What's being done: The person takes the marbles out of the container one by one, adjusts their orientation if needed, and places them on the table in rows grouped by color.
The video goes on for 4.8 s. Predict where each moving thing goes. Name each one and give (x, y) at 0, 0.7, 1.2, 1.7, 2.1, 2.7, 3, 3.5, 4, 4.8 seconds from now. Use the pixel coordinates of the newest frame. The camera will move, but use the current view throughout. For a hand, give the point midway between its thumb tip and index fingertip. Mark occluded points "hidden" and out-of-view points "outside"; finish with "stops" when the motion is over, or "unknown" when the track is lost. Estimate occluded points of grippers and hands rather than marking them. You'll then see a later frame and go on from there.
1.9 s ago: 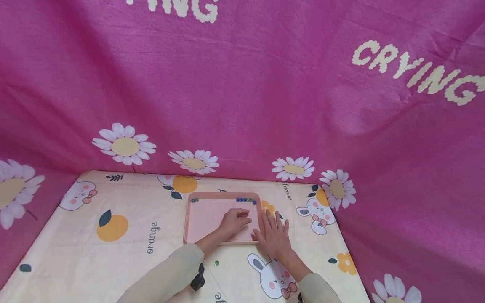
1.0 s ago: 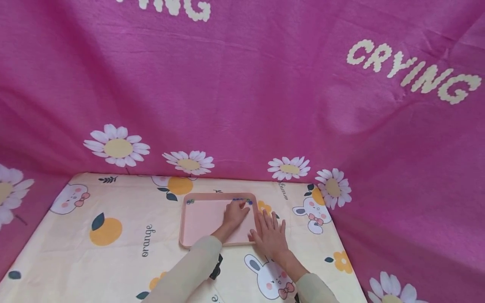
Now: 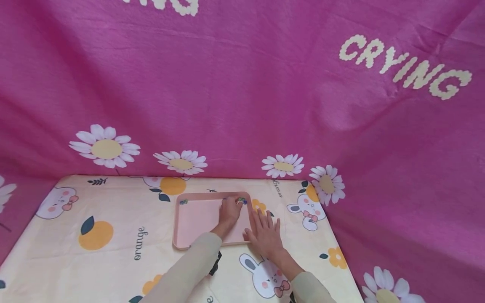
green glass marble: hidden hidden hidden hidden hidden (240, 206) (240, 215) (239, 236) (229, 248) (222, 256)
left hand: (245, 198) (245, 198) (244, 198) (244, 198) (245, 200) (244, 204) (245, 212) (243, 233) (236, 245) (228, 253)

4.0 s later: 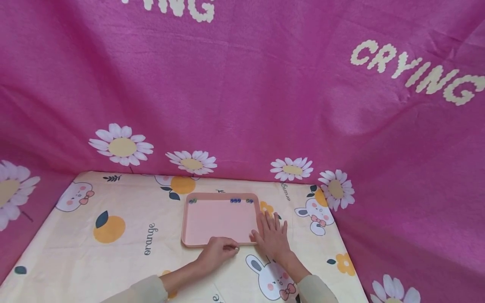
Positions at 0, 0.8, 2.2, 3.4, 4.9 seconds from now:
green glass marble: (236, 248) (229, 256) stops
left hand: (243, 245) (235, 253) (235, 253) (249, 202) (251, 202)

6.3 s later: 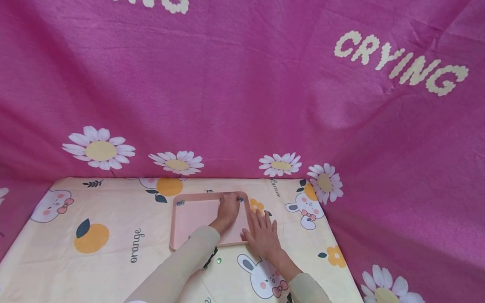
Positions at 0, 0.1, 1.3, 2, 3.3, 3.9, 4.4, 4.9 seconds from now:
green glass marble: (238, 199) (238, 199) (233, 209) (241, 232) (238, 253) (236, 255) stops
left hand: (243, 197) (243, 197) (238, 208) (246, 229) (244, 249) stops

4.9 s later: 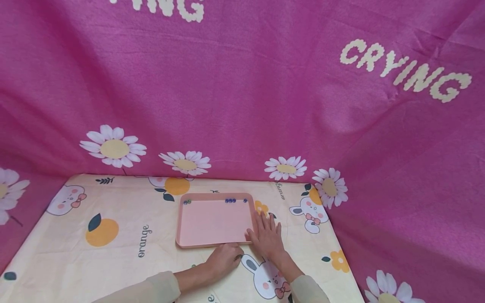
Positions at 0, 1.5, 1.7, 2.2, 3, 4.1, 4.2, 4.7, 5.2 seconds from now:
left hand: (245, 251) (197, 223) (191, 224) stops

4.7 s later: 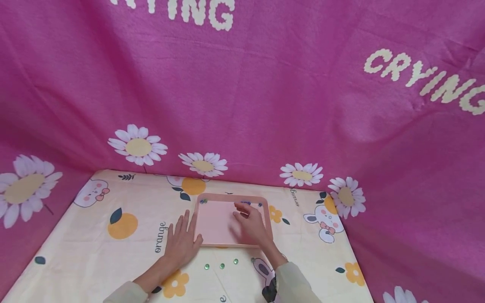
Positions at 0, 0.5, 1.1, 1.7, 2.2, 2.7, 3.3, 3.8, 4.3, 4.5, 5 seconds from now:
green glass marble: (205, 201) (205, 201) (205, 201) (205, 201) (205, 201) (205, 201) (206, 200) (206, 201) (206, 203) (207, 202) (223, 206)
right hand: (238, 206) (225, 198) (219, 200) (215, 199) (212, 199) (211, 199) (212, 200) (212, 200) (213, 202) (213, 200) (226, 205)

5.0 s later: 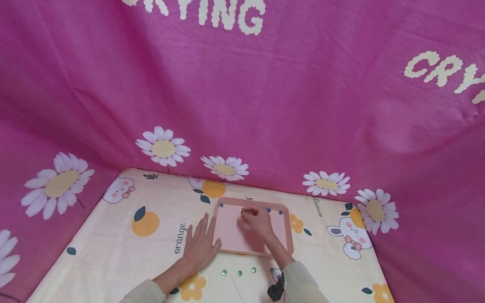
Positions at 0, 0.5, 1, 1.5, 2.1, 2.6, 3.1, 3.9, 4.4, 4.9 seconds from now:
green glass marble: (242, 211) (270, 223) (291, 249) (287, 269) (285, 270) (285, 271) (285, 271) (284, 271) hidden hidden
right hand: (245, 210) (272, 222) (293, 246) (288, 263) (285, 266) (286, 266) (286, 266) (290, 247) (273, 226) (250, 213)

